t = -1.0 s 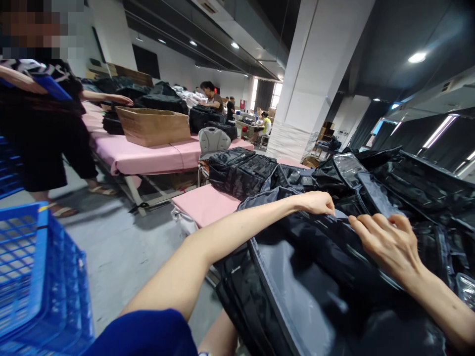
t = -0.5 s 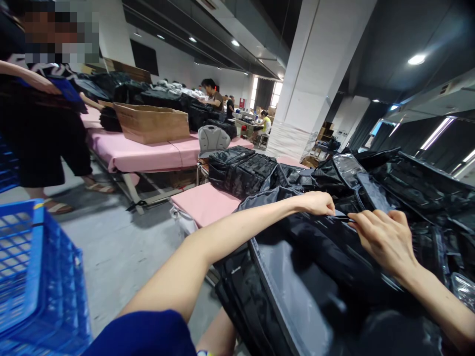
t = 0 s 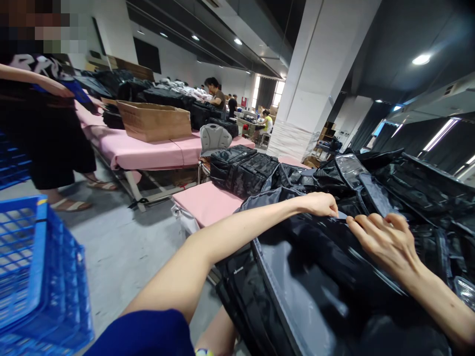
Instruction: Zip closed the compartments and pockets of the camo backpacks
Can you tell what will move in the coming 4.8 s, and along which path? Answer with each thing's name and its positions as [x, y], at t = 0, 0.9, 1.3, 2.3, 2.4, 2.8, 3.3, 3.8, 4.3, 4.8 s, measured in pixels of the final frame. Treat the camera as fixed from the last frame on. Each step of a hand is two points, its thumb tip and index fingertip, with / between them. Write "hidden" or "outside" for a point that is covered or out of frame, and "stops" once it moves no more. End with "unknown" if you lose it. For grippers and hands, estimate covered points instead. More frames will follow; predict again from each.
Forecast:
black camo backpack with gray lining: [328, 282] [329, 284] [327, 282] [321, 288] [323, 290] [332, 297] [332, 294] [330, 290] [333, 291] [333, 295]
small black thread snips: [346, 222] [356, 229] [358, 228] [368, 236] [370, 239] [381, 245] [371, 245] stops
left hand: [335, 217]/[335, 219] [336, 218]/[335, 220] [337, 219]/[334, 221] [335, 216]/[335, 219] [338, 218]/[339, 220] [356, 236]/[353, 236] [352, 229]/[352, 232] [351, 234]/[353, 234] [346, 233]/[344, 235] [353, 238]/[347, 233]
right hand: [362, 224]/[351, 223] [368, 231]/[362, 227] [372, 233]/[367, 229] [372, 238]/[371, 238] [374, 239]/[374, 240] [386, 246]/[384, 243] [380, 249]/[379, 245] stops

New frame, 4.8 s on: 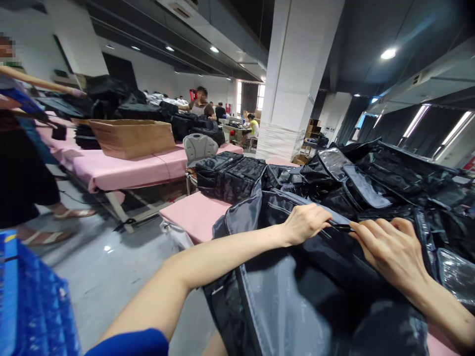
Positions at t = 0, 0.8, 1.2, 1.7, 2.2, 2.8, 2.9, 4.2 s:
black camo backpack with gray lining: [319, 282] [320, 277] [315, 272] [300, 261] [299, 263] [305, 280] [305, 281] [301, 281]
small black thread snips: [346, 227] [341, 224] [341, 229] [341, 234] [341, 239] [334, 244] [334, 246] [338, 240]
left hand: [333, 226]/[328, 222] [334, 228]/[329, 221] [327, 244]/[324, 247] [262, 191]/[266, 192] [290, 206]/[296, 200] [322, 233]/[320, 233] [323, 233]/[321, 235] [317, 228]/[317, 232]

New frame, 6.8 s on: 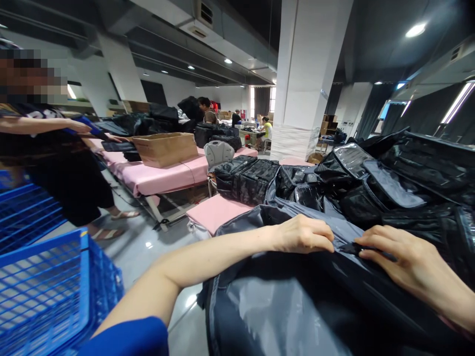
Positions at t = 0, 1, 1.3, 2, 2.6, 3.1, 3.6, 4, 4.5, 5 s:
black camo backpack with gray lining: [315, 292] [313, 289] [305, 291] [300, 289] [301, 292] [301, 290] [296, 291] [297, 295] stops
small black thread snips: [353, 249] [372, 255] [359, 255] [340, 248] [339, 248] [336, 246] [363, 234] [338, 246] [329, 242] [330, 242]
left hand: [332, 250]/[331, 255] [333, 245]/[324, 243] [326, 240]/[319, 242] [326, 241]/[318, 242] [325, 245]/[318, 244] [325, 244]/[317, 243] [311, 240]/[311, 241] [302, 238]/[305, 236] stops
right hand: [365, 251]/[359, 247] [370, 260]/[366, 247] [359, 260]/[360, 255] [344, 250]/[347, 255] [345, 251]/[347, 252] [339, 247]/[343, 254] [365, 241]/[365, 238] [344, 247]/[342, 248] [340, 241]/[339, 245] [341, 241]/[338, 244]

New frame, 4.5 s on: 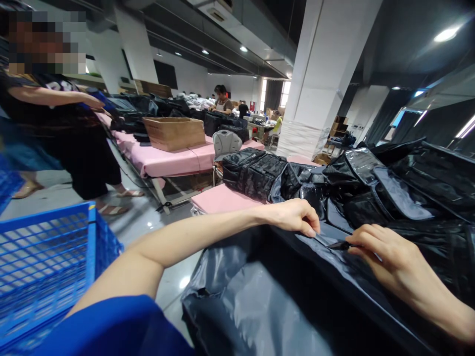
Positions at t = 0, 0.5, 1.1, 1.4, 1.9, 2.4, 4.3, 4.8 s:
black camo backpack with gray lining: [304, 292] [304, 295] [303, 297] [310, 305] [309, 305] [318, 315] [331, 220] [366, 251]
small black thread snips: [343, 245] [344, 246] [363, 266] [409, 291] [425, 309] [426, 312] hidden hidden
left hand: [313, 239]/[316, 238] [314, 239]/[315, 239] [314, 239]/[315, 239] [314, 238]/[312, 238] [314, 238]/[311, 238] [393, 309]/[388, 310] [322, 184]/[310, 186] [318, 195]/[317, 188]
right hand: [356, 245]/[352, 249] [356, 246]/[351, 248] [388, 276]/[371, 267] [434, 302]/[421, 289] [449, 316]/[434, 302] [470, 324]/[434, 309] unknown

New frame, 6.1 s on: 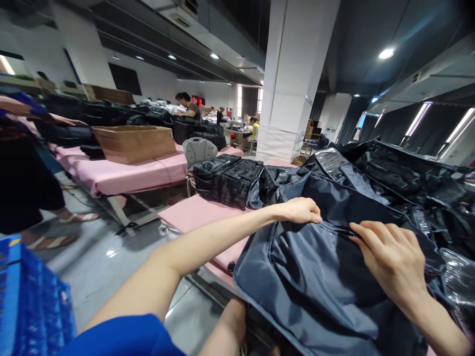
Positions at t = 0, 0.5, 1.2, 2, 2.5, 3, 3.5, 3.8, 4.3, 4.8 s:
small black thread snips: [347, 232] [344, 232] [363, 239] [353, 237] [347, 235] [343, 234] [340, 232] [337, 231] [338, 233] [377, 244]
left hand: [318, 221]/[315, 226] [319, 222]/[317, 226] [333, 239]/[323, 227] [321, 222]/[319, 219] [317, 219]/[316, 225] [317, 220]/[318, 224] [317, 220]/[318, 225] [317, 220]/[319, 224] [318, 220]/[319, 224] [315, 235]/[313, 231]
right hand: [356, 235]/[354, 227] [352, 231]/[348, 225] [373, 246]/[368, 236] [363, 242]/[361, 234] [354, 239]/[351, 231] [347, 236]/[346, 232] [340, 234]/[339, 228] [337, 232]/[337, 230] [337, 233]/[337, 229] [365, 251]/[367, 236]

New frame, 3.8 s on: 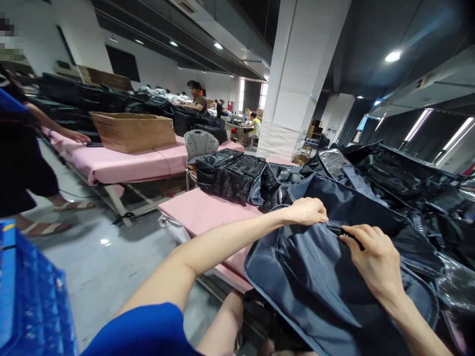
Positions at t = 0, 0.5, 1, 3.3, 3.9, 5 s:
black camo backpack with gray lining: [341, 257] [342, 257] [344, 258] [330, 247] [307, 248] [297, 242]
small black thread snips: [344, 232] [345, 234] [384, 246] [355, 225] [280, 200] [297, 200]
left hand: [325, 221]/[325, 224] [325, 221]/[325, 224] [322, 234]/[320, 231] [277, 211]/[278, 207] [268, 210]/[276, 212] [273, 214]/[275, 216]
right hand: [344, 233]/[344, 231] [345, 234]/[344, 230] [372, 252]/[373, 238] [341, 231]/[344, 218] [290, 200]/[282, 200] [294, 202]/[294, 197]

